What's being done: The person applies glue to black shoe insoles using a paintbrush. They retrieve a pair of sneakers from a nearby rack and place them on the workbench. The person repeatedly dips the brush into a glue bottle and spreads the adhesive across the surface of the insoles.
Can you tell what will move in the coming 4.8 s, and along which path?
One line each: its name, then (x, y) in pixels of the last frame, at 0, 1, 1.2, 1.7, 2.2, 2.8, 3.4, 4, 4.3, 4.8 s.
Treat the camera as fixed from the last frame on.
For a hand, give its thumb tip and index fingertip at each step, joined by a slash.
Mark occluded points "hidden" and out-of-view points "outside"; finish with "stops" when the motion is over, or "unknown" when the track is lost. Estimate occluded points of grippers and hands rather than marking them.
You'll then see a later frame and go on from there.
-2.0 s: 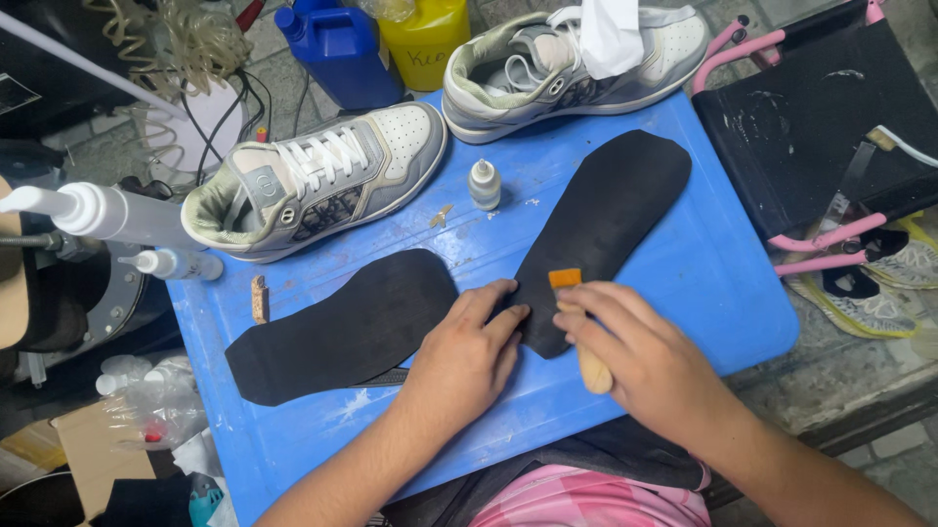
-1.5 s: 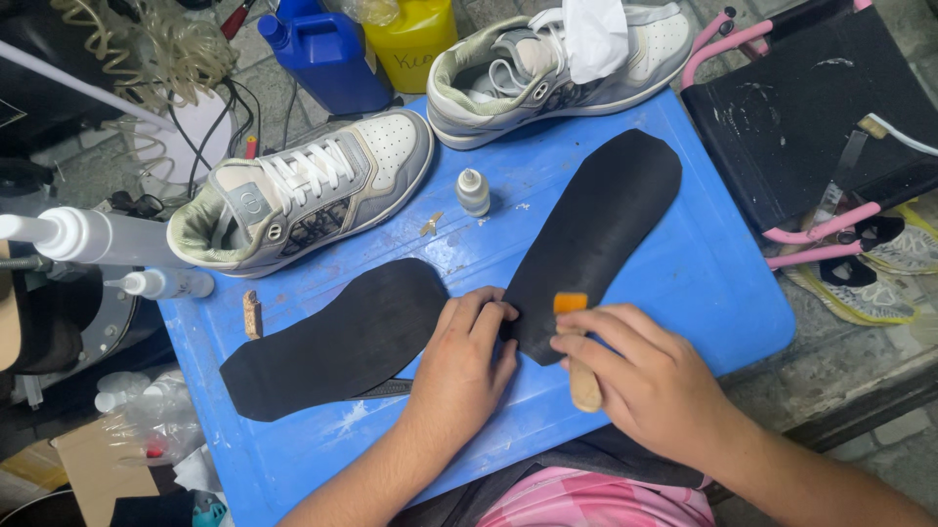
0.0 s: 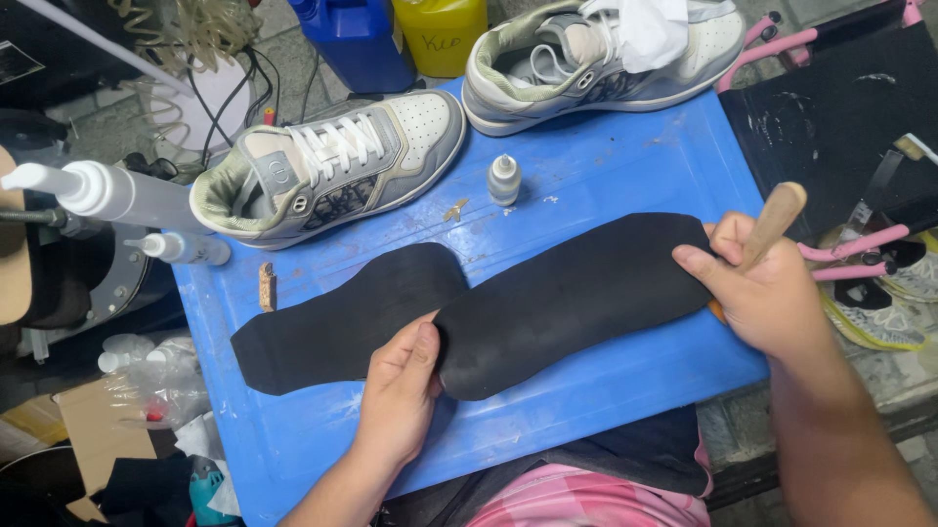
wooden paintbrush with orange bristles: (756, 252) (714, 242) (723, 241) (747, 237) (708, 247) (699, 198) (650, 211) (596, 208) (567, 208) (573, 203)
black shoe insole: (572, 303) (583, 289) stops
black shoe insole: (349, 322) (353, 314) (353, 314) (347, 317) (238, 374) (280, 403) stops
small clear glue bottle with nozzle: (504, 181) (504, 181) (504, 181) (504, 181) (504, 181) (504, 181) (507, 194) (448, 254) (443, 252) (443, 271)
left hand: (426, 329)/(457, 312) (402, 362)/(369, 252) (402, 362)/(374, 248) (405, 370)/(368, 235) (311, 408)/(123, 339) (339, 359)/(222, 327) (527, 213)/(499, 164) (467, 271)/(443, 209) (454, 266)/(434, 234) (453, 283)/(442, 241)
right hand: (679, 254)/(732, 266) (673, 261)/(709, 248) (693, 252)/(733, 253) (694, 252)/(752, 265) (647, 245)/(686, 259) (710, 159)/(674, 186) (658, 185)/(646, 195) (623, 194)/(605, 192) (591, 190)/(566, 191) (597, 191)/(574, 190)

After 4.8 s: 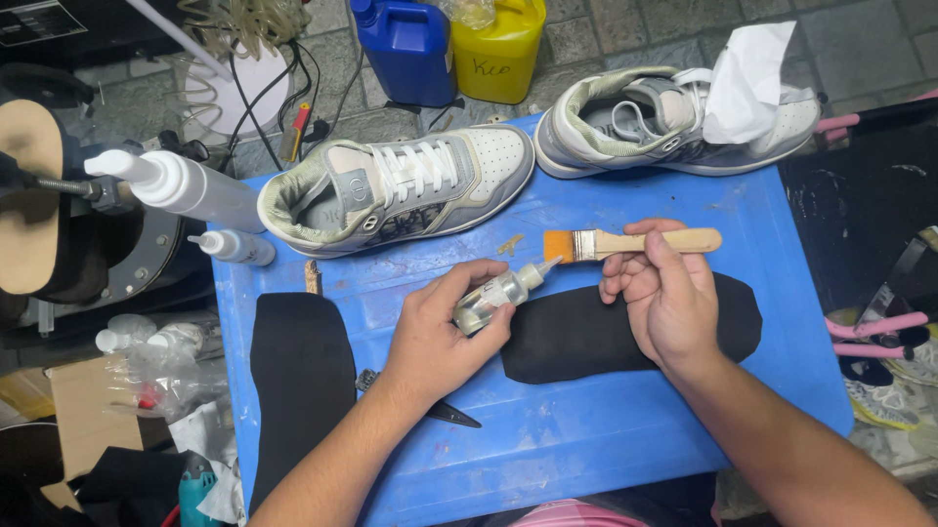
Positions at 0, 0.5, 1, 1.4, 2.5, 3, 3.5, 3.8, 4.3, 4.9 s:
left hand: (507, 312)/(501, 266) (514, 311)/(505, 268) (517, 311)/(506, 268) (523, 323)/(512, 278) (518, 304)/(507, 261) stops

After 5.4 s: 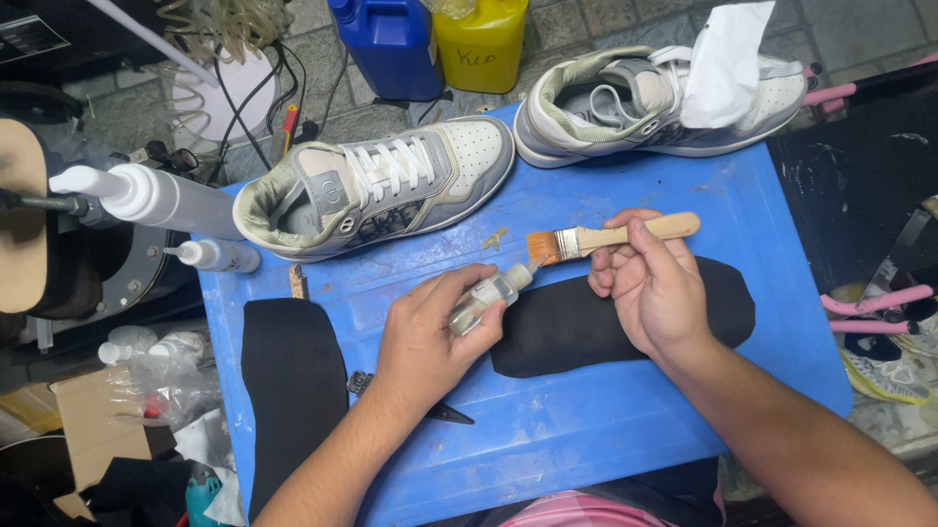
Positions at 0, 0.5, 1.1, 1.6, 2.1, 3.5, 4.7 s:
wooden paintbrush with orange bristles: (613, 237) (611, 239) (611, 237) (612, 236) (611, 237) (615, 238) (633, 272)
small clear glue bottle with nozzle: (488, 300) (486, 293) (491, 300) (490, 298) (487, 296) (489, 291) (436, 262)
left hand: (500, 309)/(490, 270) (497, 302)/(485, 263) (502, 308)/(492, 269) (499, 306)/(489, 268) (497, 304)/(487, 268) (497, 301)/(487, 265) (451, 280)/(423, 228)
right hand: (642, 222)/(617, 224) (639, 223)/(615, 227) (641, 222)/(616, 224) (642, 221)/(616, 223) (640, 222)/(615, 225) (645, 222)/(622, 226) (665, 261)/(633, 256)

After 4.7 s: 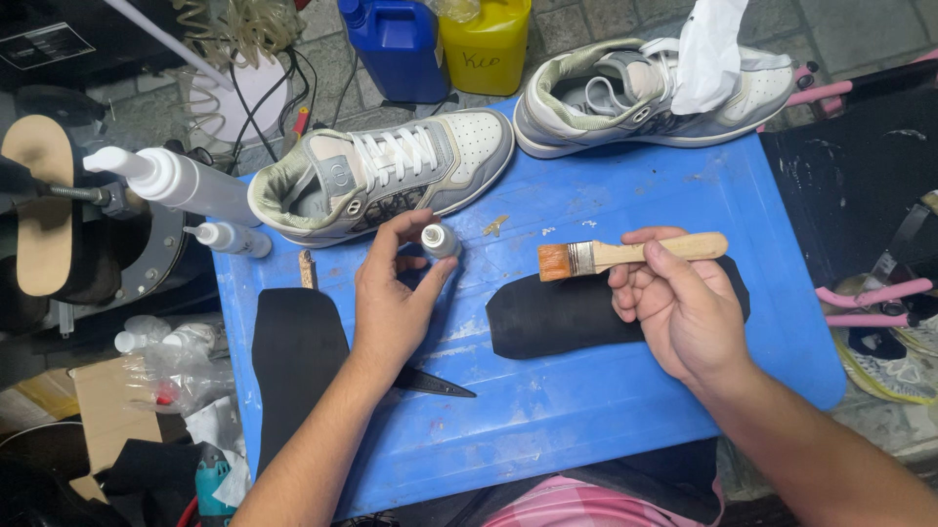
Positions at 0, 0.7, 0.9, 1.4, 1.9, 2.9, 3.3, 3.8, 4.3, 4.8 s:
wooden paintbrush with orange bristles: (632, 255) (583, 290) (582, 293) (615, 297) (692, 285) (654, 307) (598, 304) (592, 305) (702, 291) (803, 275)
left hand: (456, 261)/(429, 211) (505, 371)/(510, 345) (504, 373)/(512, 346) (511, 365)/(512, 345) (510, 364)/(509, 347) (509, 366)/(517, 346) (511, 362)/(512, 351) stops
right hand: (662, 243)/(631, 240) (588, 291)/(572, 281) (587, 296)/(571, 285) (622, 300)/(611, 286) (686, 291)/(674, 289) (659, 311)/(640, 306) (592, 310)/(579, 309) (581, 310)/(569, 310) (691, 297)/(675, 295) (793, 276)/(771, 272)

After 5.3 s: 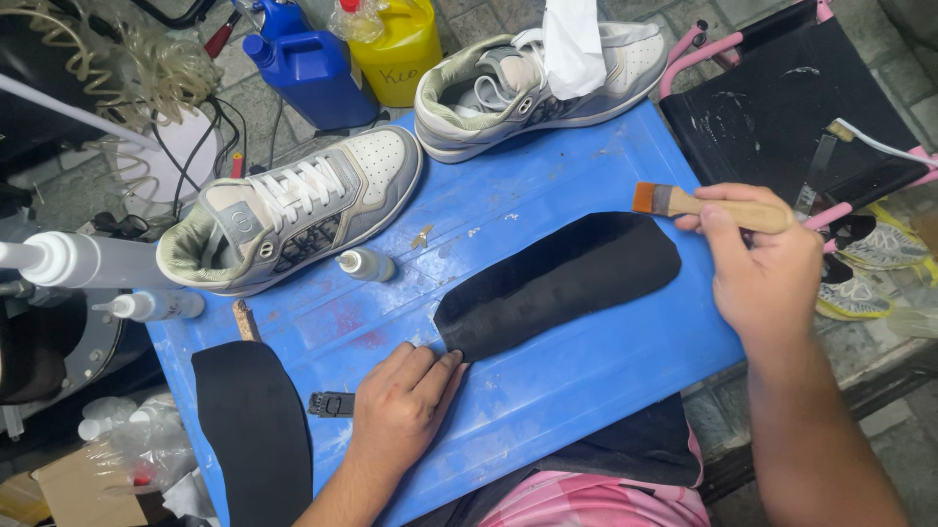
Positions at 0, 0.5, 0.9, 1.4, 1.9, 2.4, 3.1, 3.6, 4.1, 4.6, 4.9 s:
wooden paintbrush with orange bristles: (712, 209) (744, 220) (489, 318) (505, 316) (653, 253) (698, 230) (713, 228) (590, 234) (516, 231) stops
small clear glue bottle with nozzle: (366, 265) (366, 265) (366, 265) (366, 265) (366, 265) (366, 265) (366, 265) (366, 265) (379, 297) (392, 316) (393, 319)
left hand: (461, 365)/(453, 357) (459, 362)/(453, 356) (460, 359)/(450, 370) (461, 359)/(454, 359) (460, 360)/(454, 356) (459, 358)/(451, 357) (459, 351)/(448, 359) (391, 301)/(312, 284) (396, 311)/(372, 265) (410, 328)/(388, 300) (411, 331)/(393, 301)
right hand: (699, 211)/(678, 210) (722, 224)/(706, 220) (491, 322)/(487, 327) (511, 324)/(507, 321) (643, 253)/(632, 259) (686, 230)/(676, 229) (721, 227)/(700, 214) (620, 228)/(590, 216) (540, 216)/(514, 219) stops

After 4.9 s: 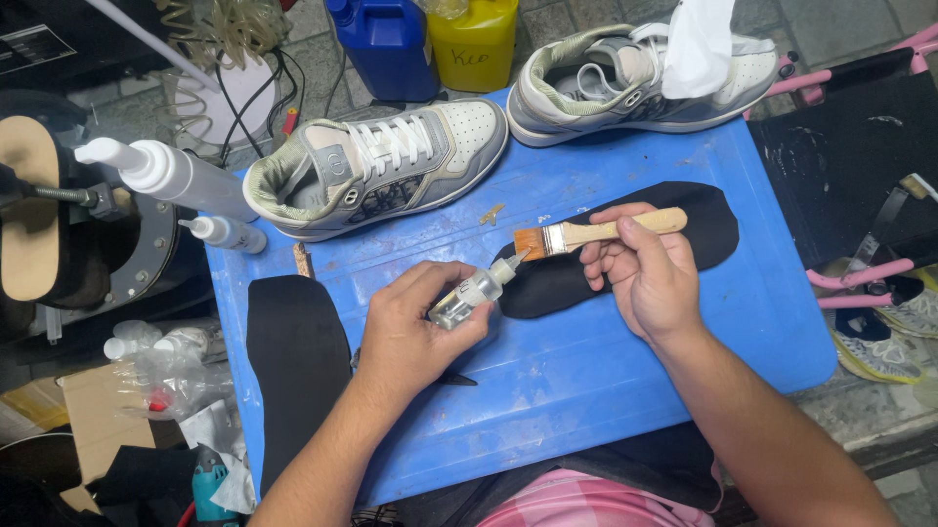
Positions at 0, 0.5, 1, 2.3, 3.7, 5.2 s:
wooden paintbrush with orange bristles: (599, 231) (599, 236) (604, 235) (609, 237) (610, 258) (576, 288)
small clear glue bottle with nozzle: (472, 294) (471, 291) (479, 297) (482, 292) (428, 241) (428, 241)
left hand: (486, 310)/(473, 277) (487, 306)/(474, 275) (493, 310)/(482, 279) (495, 306)/(486, 274) (436, 274)/(392, 228) (506, 344)/(515, 317)
right hand: (630, 219)/(601, 221) (630, 221)/(601, 224) (636, 220)/(607, 223) (642, 221)/(614, 224) (637, 249)/(604, 246) (596, 288)/(576, 279)

